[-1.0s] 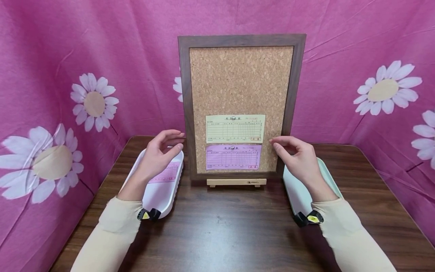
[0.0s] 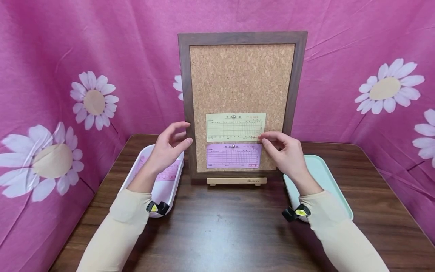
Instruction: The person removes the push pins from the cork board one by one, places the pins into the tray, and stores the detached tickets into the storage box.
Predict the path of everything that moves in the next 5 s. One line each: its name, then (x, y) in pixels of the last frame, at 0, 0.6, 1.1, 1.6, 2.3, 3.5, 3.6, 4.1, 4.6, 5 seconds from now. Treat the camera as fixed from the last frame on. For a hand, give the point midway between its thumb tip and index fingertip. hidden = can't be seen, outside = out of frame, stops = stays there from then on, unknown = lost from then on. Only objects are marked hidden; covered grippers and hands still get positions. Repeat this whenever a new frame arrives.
left hand: (193, 133) (199, 130) (202, 128) (205, 126) (209, 124) (213, 124) stops
right hand: (267, 139) (265, 135) (262, 132) (259, 129) (252, 125) (243, 117) stops

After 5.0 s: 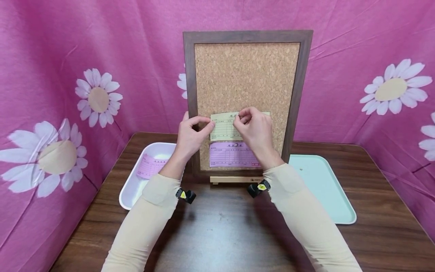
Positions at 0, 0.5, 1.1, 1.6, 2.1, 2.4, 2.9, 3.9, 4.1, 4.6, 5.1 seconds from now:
small metal push pin: (238, 116) (238, 116) (239, 115) (239, 116) (240, 116) (241, 116) (244, 118) (246, 122) (248, 123) (256, 124) (260, 124)
left hand: (216, 123) (217, 123) (216, 123) (217, 123) (217, 123) (217, 123) (216, 123) (216, 123) (214, 122) (210, 122) (207, 122)
right hand: (244, 116) (244, 116) (244, 116) (245, 117) (245, 118) (247, 118) (249, 120) (254, 123) (255, 124) (263, 125) (268, 126)

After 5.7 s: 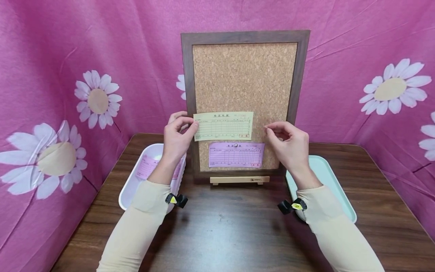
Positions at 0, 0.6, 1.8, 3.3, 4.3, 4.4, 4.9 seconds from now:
yellow paper ticket: (223, 126) (216, 124) (198, 119) (180, 128) (166, 138) (166, 139) (160, 144)
small metal push pin: (265, 127) (271, 129) (287, 136) (298, 142) (306, 149) (307, 150) (309, 156)
left hand: (200, 122) (191, 122) (173, 119) (154, 126) (141, 136) (140, 137) (135, 141)
right hand: (274, 128) (280, 130) (296, 137) (308, 144) (317, 150) (317, 152) (320, 158)

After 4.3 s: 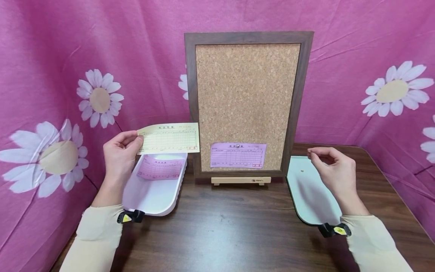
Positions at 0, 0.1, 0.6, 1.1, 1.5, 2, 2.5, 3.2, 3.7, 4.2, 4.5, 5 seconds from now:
yellow paper ticket: (169, 138) (168, 139) (162, 143) (158, 148) (156, 153) (151, 161) (152, 167) (157, 171) (159, 173) (159, 174) stops
small metal push pin: (309, 150) (309, 151) (311, 157) (314, 162) (313, 164) (312, 168) (311, 171) (310, 174) (309, 176) (309, 178) stops
left hand: (143, 135) (142, 136) (137, 140) (132, 146) (130, 149) (128, 156) (129, 161) (136, 164) (141, 165) (141, 162) (141, 160) (143, 159)
right hand: (319, 152) (319, 153) (322, 159) (323, 163) (322, 165) (320, 169) (319, 173) (318, 175) (317, 178) (317, 177) (318, 177) (320, 174)

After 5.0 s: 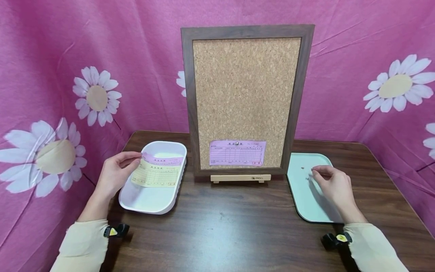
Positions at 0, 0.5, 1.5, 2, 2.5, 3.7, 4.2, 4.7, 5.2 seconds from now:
left hand: (141, 158) (144, 156) (149, 157) (155, 157) (161, 156) (174, 157) (181, 156) (187, 155) (191, 155)
right hand: (321, 171) (320, 168) (316, 165) (312, 163) (307, 160) (292, 157) (285, 155) (278, 155) (274, 154)

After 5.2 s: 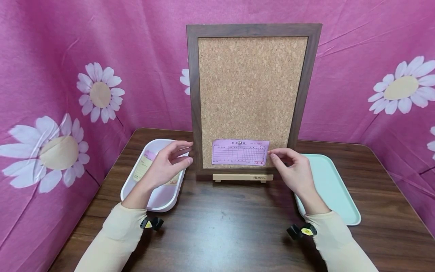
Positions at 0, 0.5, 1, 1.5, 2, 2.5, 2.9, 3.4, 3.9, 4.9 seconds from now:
left hand: (194, 154) (200, 155) (209, 154) (212, 151) (214, 150) (216, 150) (219, 150) stops
right hand: (277, 154) (270, 154) (268, 151) (263, 149) (257, 146) (253, 147) (249, 146) stops

